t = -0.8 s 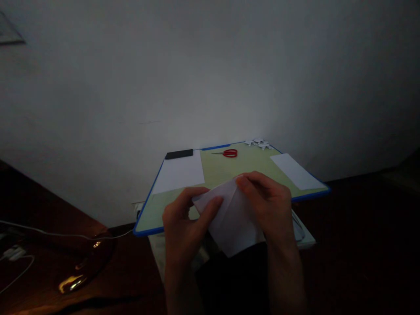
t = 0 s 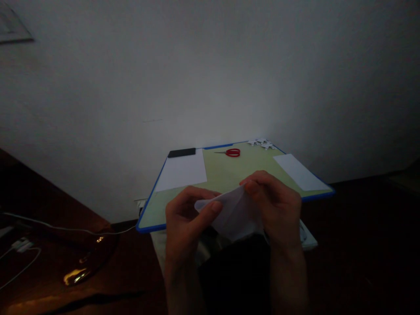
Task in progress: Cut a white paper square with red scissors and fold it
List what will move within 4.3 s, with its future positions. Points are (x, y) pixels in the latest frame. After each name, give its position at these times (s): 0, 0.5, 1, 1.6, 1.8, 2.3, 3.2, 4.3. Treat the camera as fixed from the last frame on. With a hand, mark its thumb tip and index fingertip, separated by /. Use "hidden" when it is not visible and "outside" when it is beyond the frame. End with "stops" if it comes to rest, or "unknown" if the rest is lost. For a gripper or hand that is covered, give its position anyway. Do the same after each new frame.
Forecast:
white paper sheet: (235, 214) (234, 209) (236, 218) (239, 212) (239, 210) (234, 210) (215, 189) (213, 208)
left hand: (219, 201)/(213, 200) (214, 192)/(208, 194) (199, 187)/(203, 190) (213, 186)/(215, 199) (218, 185)/(217, 206) (209, 185)/(212, 200) (184, 179)/(191, 192) (191, 187)/(195, 188)
right hand: (243, 182)/(241, 190) (248, 177)/(244, 182) (251, 174)/(247, 179) (263, 170)/(258, 175) (261, 170)/(257, 174) (254, 169)/(250, 173) (230, 185)/(231, 176) (226, 191)/(228, 195)

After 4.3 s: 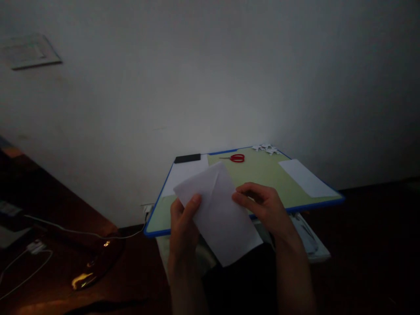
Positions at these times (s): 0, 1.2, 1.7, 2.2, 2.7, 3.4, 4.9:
white paper sheet: (219, 213) (244, 218) (240, 218) (242, 223) (240, 223) (239, 220) (237, 219)
left hand: (198, 192)/(201, 193) (229, 194)/(229, 200) (229, 195)/(229, 201) (223, 193)/(227, 201) (222, 191)/(224, 198) (220, 192)/(222, 202) (214, 191)/(219, 202)
right hand: (231, 196)/(233, 200) (250, 178)/(250, 184) (249, 179)/(251, 190) (251, 178)/(251, 190) (245, 180)/(247, 192) (246, 179)/(245, 192) (253, 178)/(250, 186)

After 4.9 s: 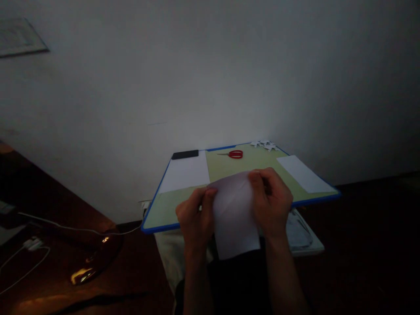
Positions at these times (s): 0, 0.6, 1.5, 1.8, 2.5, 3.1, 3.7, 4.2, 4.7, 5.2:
white paper sheet: (235, 215) (237, 207) (245, 202) (247, 195) (219, 180) (219, 181) (221, 174) (229, 165) (223, 167) (217, 171)
left hand: (212, 187)/(217, 198) (220, 189)/(217, 191) (231, 194)/(225, 207) (226, 193)/(225, 199) (204, 183)/(203, 196) (205, 180)/(204, 196) (213, 182)/(211, 194) (223, 185)/(218, 203) (206, 176)/(209, 189) (203, 176)/(205, 191)
right hand: (251, 173)/(248, 182) (264, 169)/(259, 178) (280, 166)/(274, 172) (293, 164)/(270, 166) (239, 180)/(239, 170) (237, 179)/(237, 186) (239, 174)/(240, 180) (245, 169)/(245, 175) (237, 170)/(237, 175) (232, 173)/(232, 178)

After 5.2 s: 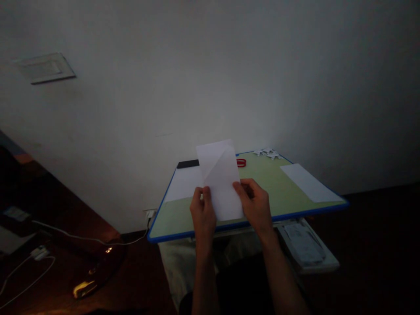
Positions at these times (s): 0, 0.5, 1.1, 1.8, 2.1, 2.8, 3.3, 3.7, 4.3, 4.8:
white paper sheet: (220, 180) (218, 192) (230, 201) (230, 217) (227, 220) (236, 222) (238, 203) (241, 199) stops
left hand: (207, 186)/(209, 199) (203, 186)/(206, 200) (211, 188)/(212, 204) (209, 188)/(211, 197) (207, 190)/(208, 197) (218, 193)/(216, 185) (225, 199)/(223, 199) (228, 201)/(221, 190) (226, 198)/(223, 193) (229, 200)/(221, 186)
right hand: (235, 183)/(234, 187) (230, 192)/(234, 198) (237, 186)/(240, 194) (234, 195)/(233, 199) (232, 198)/(234, 204) (242, 184)/(242, 188) (239, 193)/(245, 177) (240, 190)/(244, 182) (239, 194)/(242, 183) (243, 187)/(260, 165)

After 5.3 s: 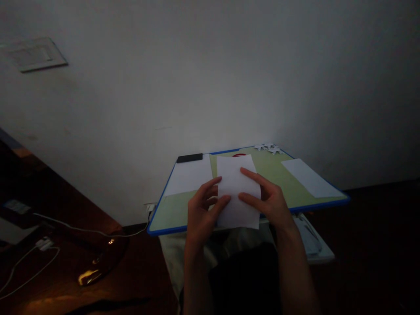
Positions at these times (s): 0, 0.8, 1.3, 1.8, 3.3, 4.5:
white paper sheet: (238, 192) (239, 190) (235, 203) (234, 209) (233, 208) (236, 210)
left hand: (231, 197)/(221, 178) (238, 201)/(214, 170) (224, 193)/(222, 192) (227, 197)/(221, 183) (221, 194)/(223, 191) (219, 197)/(220, 195)
right hand: (239, 195)/(241, 170) (241, 198)/(242, 188) (245, 196)/(249, 174) (248, 197)/(251, 194) (250, 197)/(253, 193) (251, 200)/(255, 184)

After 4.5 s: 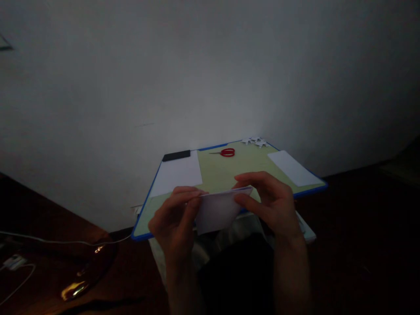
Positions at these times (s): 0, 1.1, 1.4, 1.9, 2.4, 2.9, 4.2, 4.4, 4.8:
white paper sheet: (217, 210) (218, 209) (222, 206) (220, 212) (223, 209) (222, 217) (230, 224) (233, 226) (236, 228)
left hand: (200, 198)/(199, 196) (193, 193)/(191, 194) (199, 188)/(198, 188) (200, 192)/(200, 194) (218, 201)/(223, 200) (215, 202)/(219, 205) (223, 202)/(224, 202) (222, 202)/(224, 207) (226, 203)/(226, 208)
right hand: (234, 197)/(237, 181) (240, 183)/(242, 185) (244, 174)/(241, 180) (231, 195)/(237, 189) (228, 200)/(229, 199) (234, 201)/(236, 205) (231, 190)/(232, 196) (232, 195)/(232, 197) (228, 200)/(231, 206)

